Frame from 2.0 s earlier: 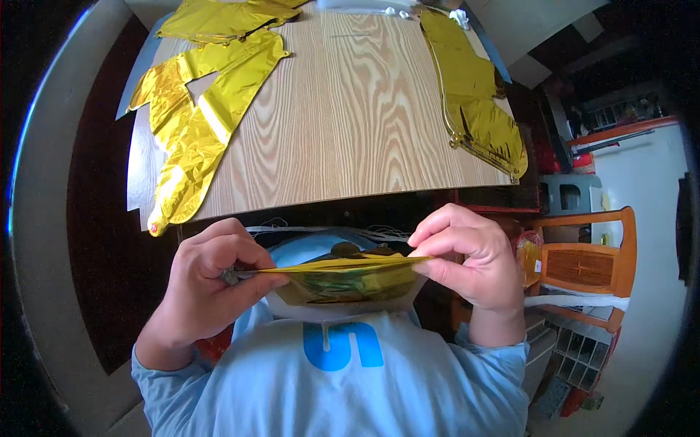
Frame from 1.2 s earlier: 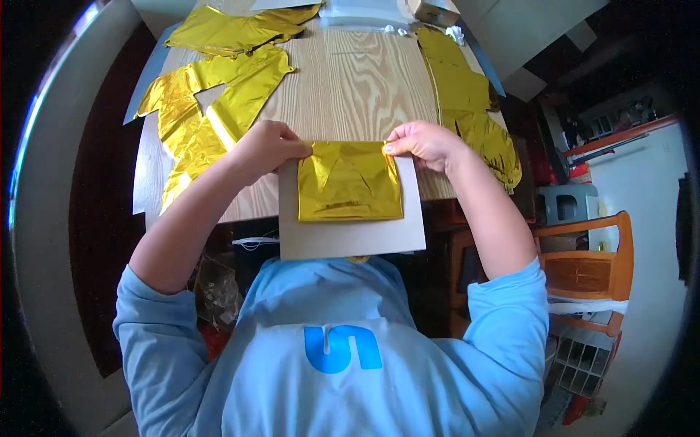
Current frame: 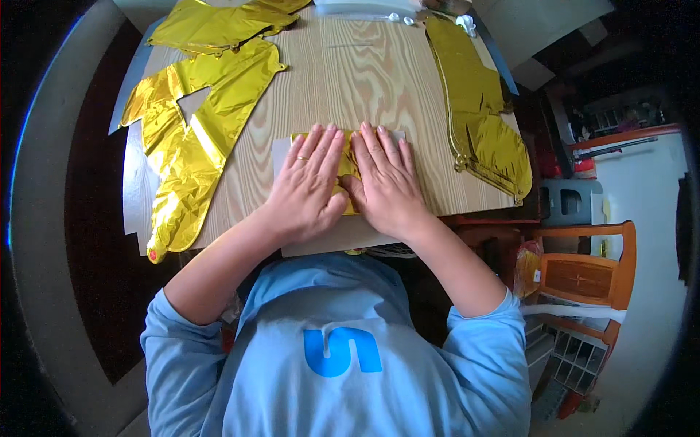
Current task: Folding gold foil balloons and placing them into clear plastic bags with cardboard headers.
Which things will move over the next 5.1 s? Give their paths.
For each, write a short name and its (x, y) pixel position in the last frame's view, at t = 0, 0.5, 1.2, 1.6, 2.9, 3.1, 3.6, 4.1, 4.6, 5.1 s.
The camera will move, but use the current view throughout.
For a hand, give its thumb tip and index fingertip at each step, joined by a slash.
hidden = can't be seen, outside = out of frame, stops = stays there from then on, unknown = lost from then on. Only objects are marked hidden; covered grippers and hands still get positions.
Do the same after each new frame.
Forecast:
cardboard header card: (345, 193) (345, 193) (345, 193) (345, 193) (345, 193) (345, 193) (345, 193) (342, 193) (465, 221) (341, 146)
left hand: (346, 194)/(337, 139) (316, 188)/(313, 136) (333, 200)/(327, 142) (329, 193)/(324, 138) (340, 202)/(320, 139) (332, 212)/(308, 143) (337, 214)/(330, 156) (349, 189)/(333, 140) (349, 199)/(330, 141) (346, 193)/(325, 136)
right hand: (347, 178)/(360, 134) (342, 185)/(356, 133) (393, 142)/(397, 107) (333, 175)/(343, 127) (334, 178)/(342, 129) (339, 180)/(352, 129) (399, 163)/(413, 137) (399, 230)/(384, 228) (513, 258)/(505, 251) (404, 175)/(411, 180)

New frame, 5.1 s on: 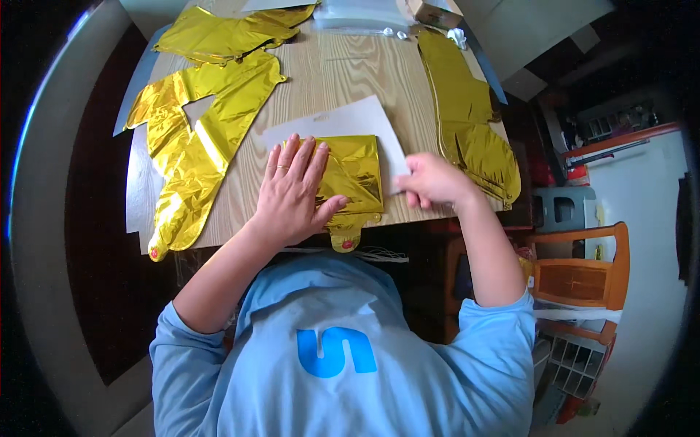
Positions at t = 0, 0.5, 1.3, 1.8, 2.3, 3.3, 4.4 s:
folded gold foil balloon: (335, 179) (326, 173) (338, 183) (345, 189) (345, 187) (349, 184) (348, 171)
cardboard header card: (337, 153) (322, 162) (342, 183) (345, 186) (344, 181) stops
small white ribbon coil: (401, 35) (401, 35) (401, 35) (401, 35) (401, 35) (404, 74) (357, 174)
left hand: (341, 197)/(322, 144) (314, 177)/(304, 136) (320, 234)/(325, 172) (324, 239)/(329, 202) (323, 231)/(326, 190) (312, 218)/(325, 189) (306, 155)/(308, 148)
right hand: (396, 180)/(403, 186) (346, 157)/(343, 120) (366, 177)/(364, 139) (369, 178)/(364, 141) (365, 183)/(364, 141) (410, 80)/(415, 81) (376, 182)/(381, 173)

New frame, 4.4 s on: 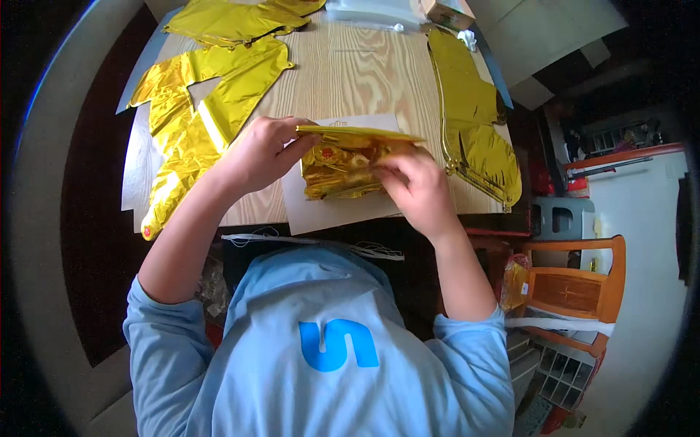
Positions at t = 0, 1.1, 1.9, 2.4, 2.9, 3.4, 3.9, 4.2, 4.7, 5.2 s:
clear plastic bag with warning text: hidden hidden hidden outside outside outside outside outside (354, 59) (318, 76)
left hand: (309, 140)/(312, 134) (356, 197)/(336, 140) (351, 199)/(328, 141) (347, 202)/(324, 143) (368, 197)/(341, 142) (352, 201)/(323, 146) (350, 210)/(326, 163) (352, 206)/(327, 158) (328, 121)/(323, 56) (273, 77)/(284, 57)
right hand: (377, 173)/(383, 164) (358, 171)/(370, 127) (354, 169)/(367, 124) (355, 173)/(373, 127) (361, 172)/(375, 127) (393, 66)/(397, 57) (382, 6)/(395, 7) outside (344, 24)/(352, 28) (364, 131)/(375, 115)

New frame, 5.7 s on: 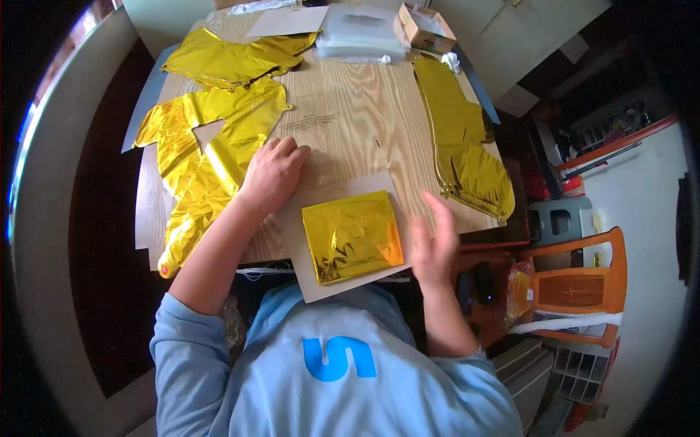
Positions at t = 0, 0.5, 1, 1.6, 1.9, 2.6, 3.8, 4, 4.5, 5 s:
folded gold foil balloon: (352, 236) (359, 243) (363, 239) (357, 234) (345, 242) (341, 238) (341, 252) (337, 253) (344, 248) (339, 235)
cardboard header card: (350, 236) (357, 243) (361, 242) (357, 233) (345, 239) (341, 237) (335, 253) (333, 253) (340, 247) (334, 235)
clear plastic bag with warning text: (323, 133) (322, 140) (324, 156) (326, 158) (322, 159) (323, 179) (325, 205) (325, 205) (339, 211) (336, 216)
left hand: (300, 163)/(307, 151) (301, 169)/(301, 165) (313, 184)/(311, 180) (313, 201)/(314, 193) (300, 222)/(305, 202) (299, 244)/(303, 225) (281, 272)/(292, 258) (296, 275)/(303, 263) (334, 281)/(341, 271) (334, 280)/(338, 269)
right hand: (413, 219)/(420, 201) (374, 266)/(373, 252) (386, 251)/(381, 228) (369, 252)/(368, 235) (355, 262)/(351, 248) (351, 259)/(343, 247) (360, 286)/(341, 288) (353, 286)/(334, 293) (352, 282)/(336, 293) (359, 269)/(337, 278)

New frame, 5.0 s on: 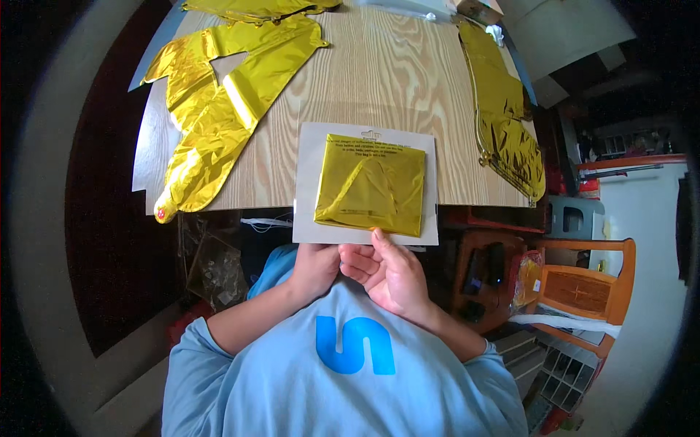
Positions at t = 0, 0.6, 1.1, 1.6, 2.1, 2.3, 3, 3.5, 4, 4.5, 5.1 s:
folded gold foil balloon: (372, 185) (378, 175) (376, 159) (378, 159) (377, 152) (378, 150) (370, 143) (369, 138) (371, 141) (367, 157) (366, 156)
cardboard header card: (366, 184) (372, 174) (372, 158) (375, 158) (375, 152) (375, 149) (367, 142) (365, 136) (368, 139) (366, 155) (364, 154)
clear plastic bag with warning text: (369, 164) (373, 168) (372, 163) (374, 162) (374, 156) (373, 154) (365, 147) (364, 144) (366, 144) (364, 160) (362, 159)
thin clear straw: hidden hidden hidden hidden hidden hidden (406, 36) (397, 46) (419, 196) (401, 223) (428, 191)
left hand: (354, 238)/(359, 225) (363, 235)/(370, 228) (359, 232)/(371, 231) (344, 213)/(358, 160) (343, 209)/(347, 154) (345, 204)/(355, 153) (369, 206)/(388, 153) (366, 205)/(376, 173) (363, 201)/(372, 179) (351, 213)/(363, 195) (351, 217)/(363, 201)
right hand: (386, 228)/(359, 235) (395, 223)/(366, 227) (398, 226)/(374, 241) (407, 221)/(431, 181) (410, 214)/(427, 180) (413, 212)/(424, 180) (433, 133)/(433, 118) (403, 66)/(408, 64) (434, 211)/(439, 205) (415, 233)/(422, 231) (421, 223)/(432, 193)

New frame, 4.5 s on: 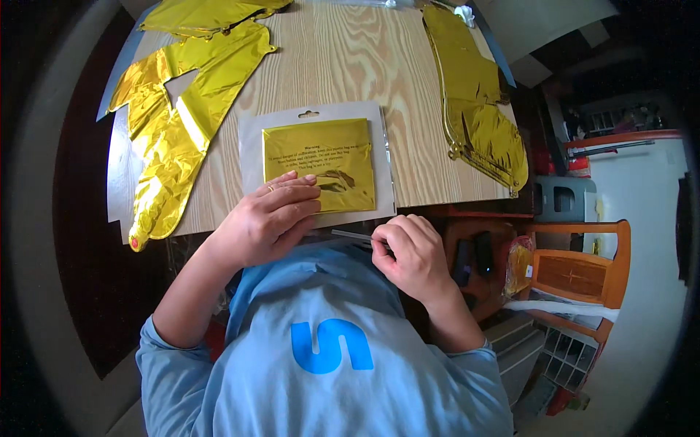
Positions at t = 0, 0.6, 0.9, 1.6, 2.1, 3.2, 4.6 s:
folded gold foil balloon: (318, 166) (318, 166) (317, 148) (313, 142) stops
cardboard header card: (317, 165) (316, 164) (313, 146) stops
clear plastic bag with warning text: (317, 169) (315, 167) (310, 149) stops
thin clear straw: (355, 235) (385, 197) (380, 154) (372, 154) stops
left hand: (309, 226)/(318, 206) (311, 229)/(319, 213) (304, 208)/(312, 192) (316, 223)/(339, 204) (313, 225)/(338, 205) (317, 234)/(340, 207) (323, 234)/(341, 208)
right hand: (380, 239)/(385, 238) (386, 228)/(394, 196) (382, 196)/(392, 185) (390, 211)/(397, 201) (396, 217)/(405, 209) (377, 253)/(382, 247) (361, 270)/(369, 262)

